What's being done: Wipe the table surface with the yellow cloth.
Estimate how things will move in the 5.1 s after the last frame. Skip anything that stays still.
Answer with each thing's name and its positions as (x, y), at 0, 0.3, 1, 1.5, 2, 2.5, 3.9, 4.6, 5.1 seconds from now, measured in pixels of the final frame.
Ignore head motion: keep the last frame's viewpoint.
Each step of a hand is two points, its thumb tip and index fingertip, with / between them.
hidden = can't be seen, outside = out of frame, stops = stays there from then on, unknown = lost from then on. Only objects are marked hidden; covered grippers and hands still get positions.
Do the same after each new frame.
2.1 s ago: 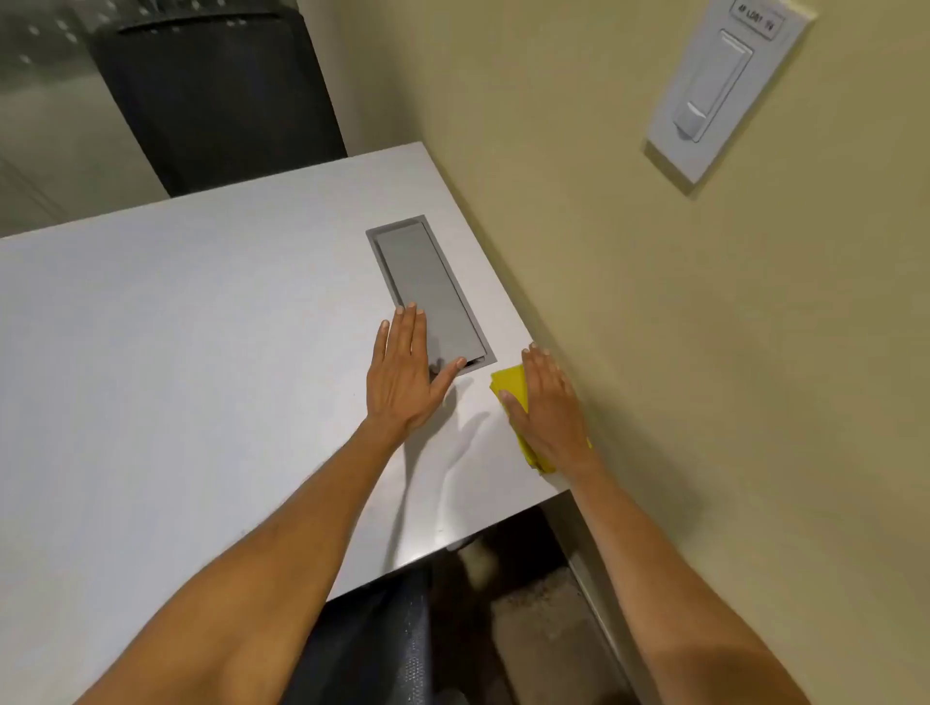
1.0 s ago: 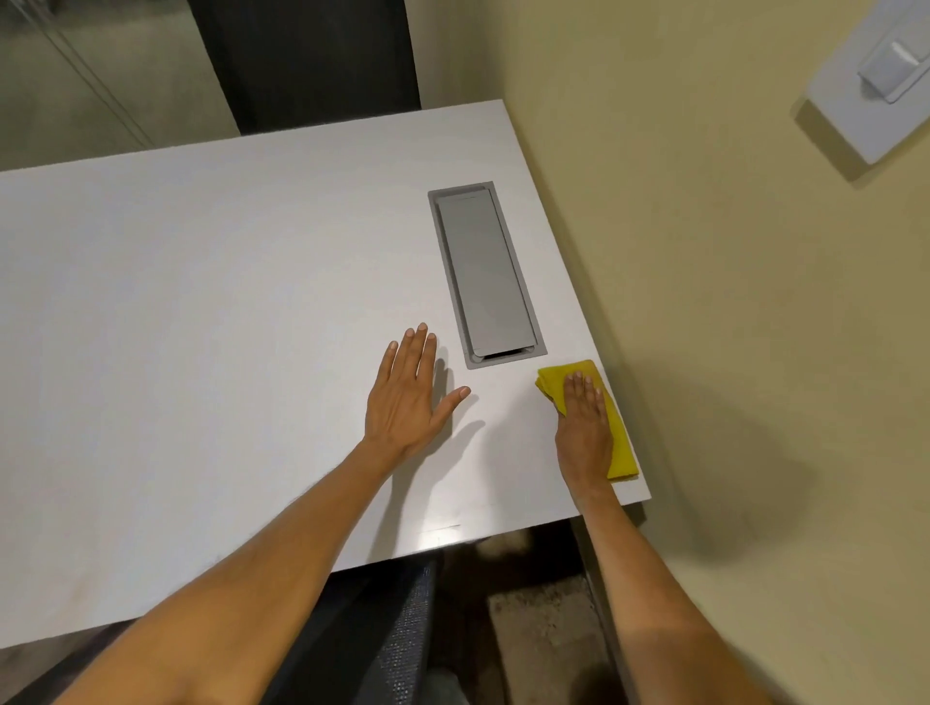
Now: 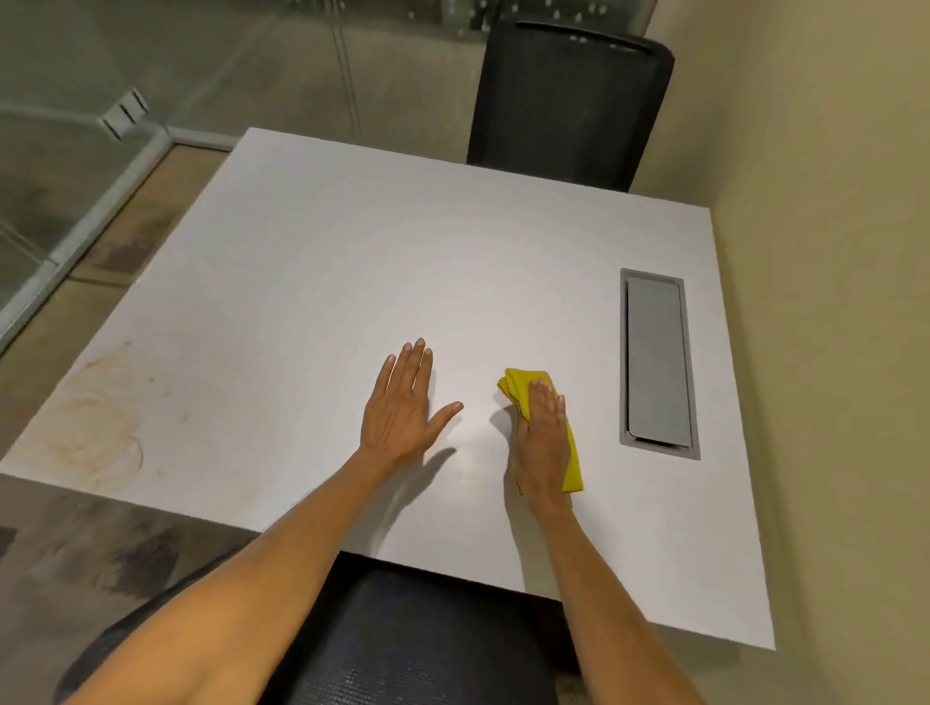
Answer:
yellow cloth: (545, 427) (428, 395) (178, 374) (123, 345) (122, 352) (128, 353) (46, 443) (106, 470) (193, 412)
left hand: (450, 400)/(417, 352) (333, 380)/(301, 341) (58, 383)/(22, 353) outside outside outside outside outside outside
right hand: (526, 418)/(534, 382) (411, 385)/(416, 352) (159, 367)/(161, 334) (104, 341)/(100, 314) (78, 360)/(96, 324) (81, 346)/(98, 325) (0, 467)/outside (85, 497)/(53, 478) (173, 409)/(166, 382)

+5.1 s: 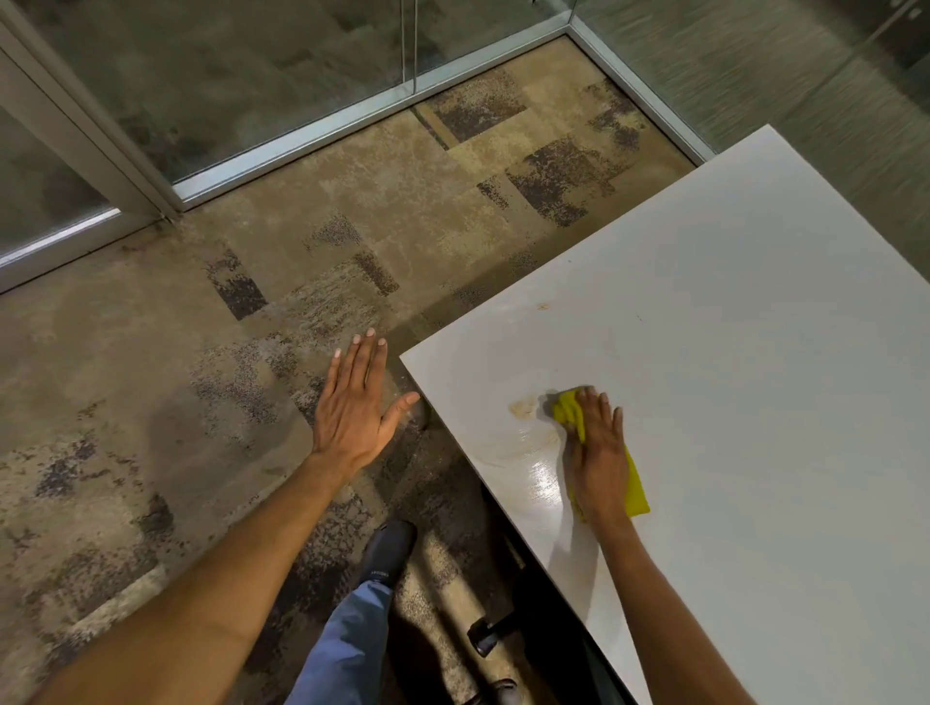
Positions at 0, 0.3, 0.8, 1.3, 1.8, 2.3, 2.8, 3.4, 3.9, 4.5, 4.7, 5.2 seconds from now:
yellow cloth: (599, 452) (608, 403) (579, 348) (520, 362) (490, 439) (562, 491) (629, 406) (533, 432) (535, 521) (593, 496) (599, 472) (597, 376)
left hand: (411, 391)/(375, 344) (404, 382)/(369, 337) (397, 374)/(361, 329) (411, 378)/(375, 333) (420, 379)/(387, 337) (424, 397)/(390, 351) (402, 400)/(367, 354) (423, 397)/(390, 351) (431, 407)/(398, 360) (416, 405)/(384, 359) (417, 399)/(384, 355) (411, 384)/(375, 344)
right hand: (579, 430)/(586, 393) (598, 372)/(606, 341) (556, 317)/(563, 290) (485, 349)/(483, 317) (460, 443)/(441, 406) (549, 502)/(521, 457) (606, 386)/(601, 352) (504, 425)/(491, 387) (510, 531)/(488, 489) (578, 483)/(557, 450) (580, 458)/(562, 425) (579, 359)/(573, 323)

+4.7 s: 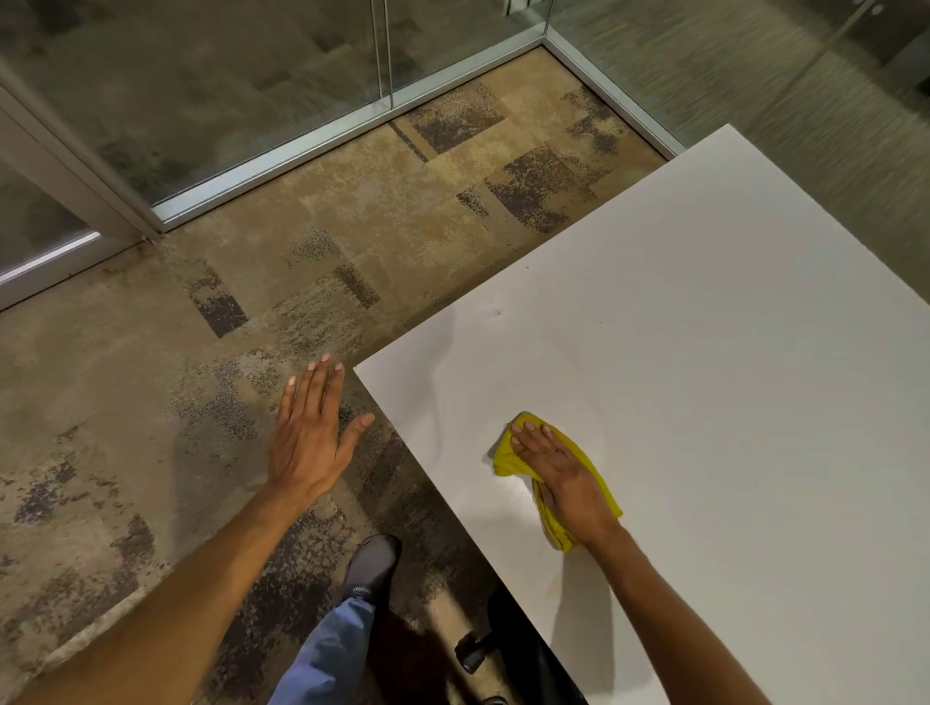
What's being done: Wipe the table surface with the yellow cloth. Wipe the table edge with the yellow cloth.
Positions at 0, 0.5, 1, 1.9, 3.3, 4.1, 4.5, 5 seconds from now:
yellow cloth: (558, 480) (554, 382) (528, 321) (422, 344) (472, 288) (411, 346) (379, 373) (355, 386)
left hand: (365, 411)/(335, 368) (359, 396)/(327, 357) (342, 386)/(310, 346) (322, 382)/(292, 349) (306, 390)/(292, 379) (307, 388)/(286, 369) (287, 401)/(267, 384) (242, 416)/(230, 402)
right hand: (540, 466)/(519, 433) (536, 365)/(528, 329) (513, 297)/(514, 265) (385, 331)/(378, 299) (426, 274)/(445, 284) (370, 326)/(389, 336) (336, 349)/(359, 356) (306, 367)/(336, 372)

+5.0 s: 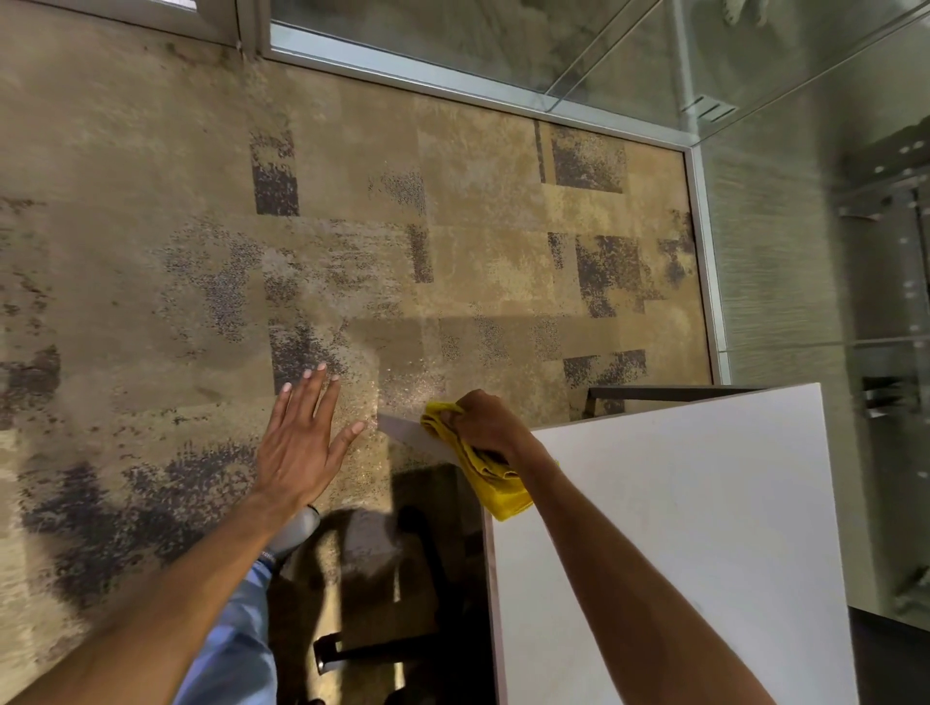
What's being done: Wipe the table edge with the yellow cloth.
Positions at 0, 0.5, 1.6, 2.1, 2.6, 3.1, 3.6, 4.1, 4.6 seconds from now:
yellow cloth: (482, 461) (468, 488) (508, 515) (515, 584) (522, 663) outside (583, 617) (549, 636) (496, 546)
left hand: (356, 421)/(330, 380) (338, 430)/(313, 387) (357, 476)/(330, 429) (370, 508)/(343, 455) (385, 538)/(357, 480) (396, 547)/(369, 485) (424, 533)/(398, 474) (396, 529)/(374, 471) (393, 527)/(368, 469)
right hand: (445, 411)/(462, 426) (418, 493)/(410, 483) (447, 557)/(451, 539) (457, 577)/(454, 564) (474, 649)/(467, 640) (477, 665)/(473, 684) (629, 576)/(594, 564) (586, 618)/(569, 607) (526, 504)/(510, 497)

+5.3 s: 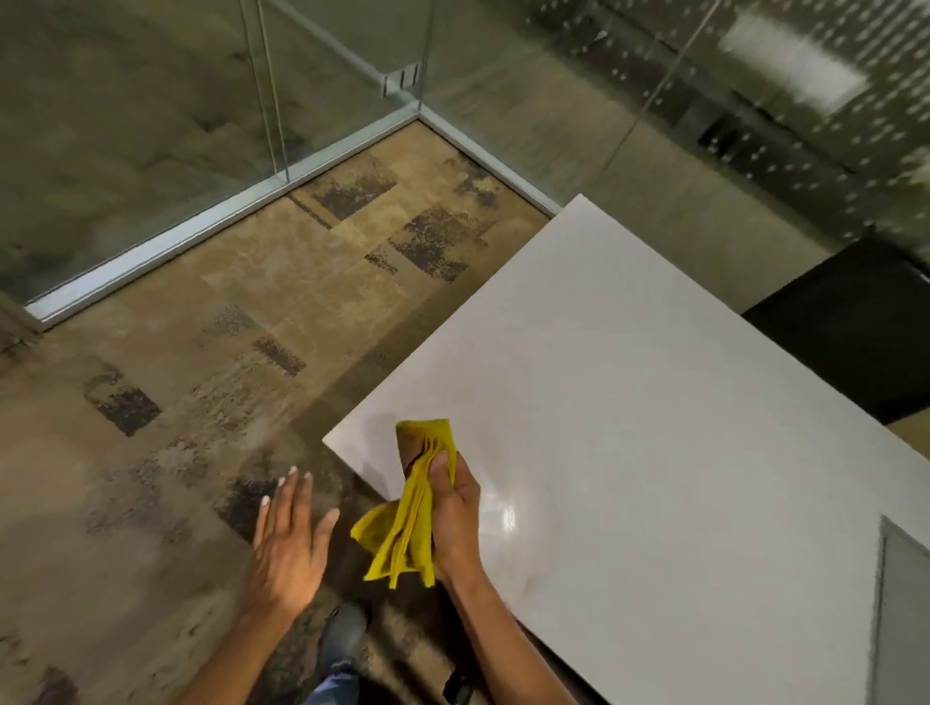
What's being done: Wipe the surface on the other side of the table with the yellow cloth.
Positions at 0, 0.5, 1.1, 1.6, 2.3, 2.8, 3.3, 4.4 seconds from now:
yellow cloth: (410, 506) (696, 591) outside outside outside outside outside outside
left hand: (330, 510)/(307, 483) (499, 467)/(478, 411) (897, 607)/(867, 507) outside outside outside outside outside
right hand: (437, 450)/(416, 446) (767, 562)/(722, 547) outside outside outside outside outside outside

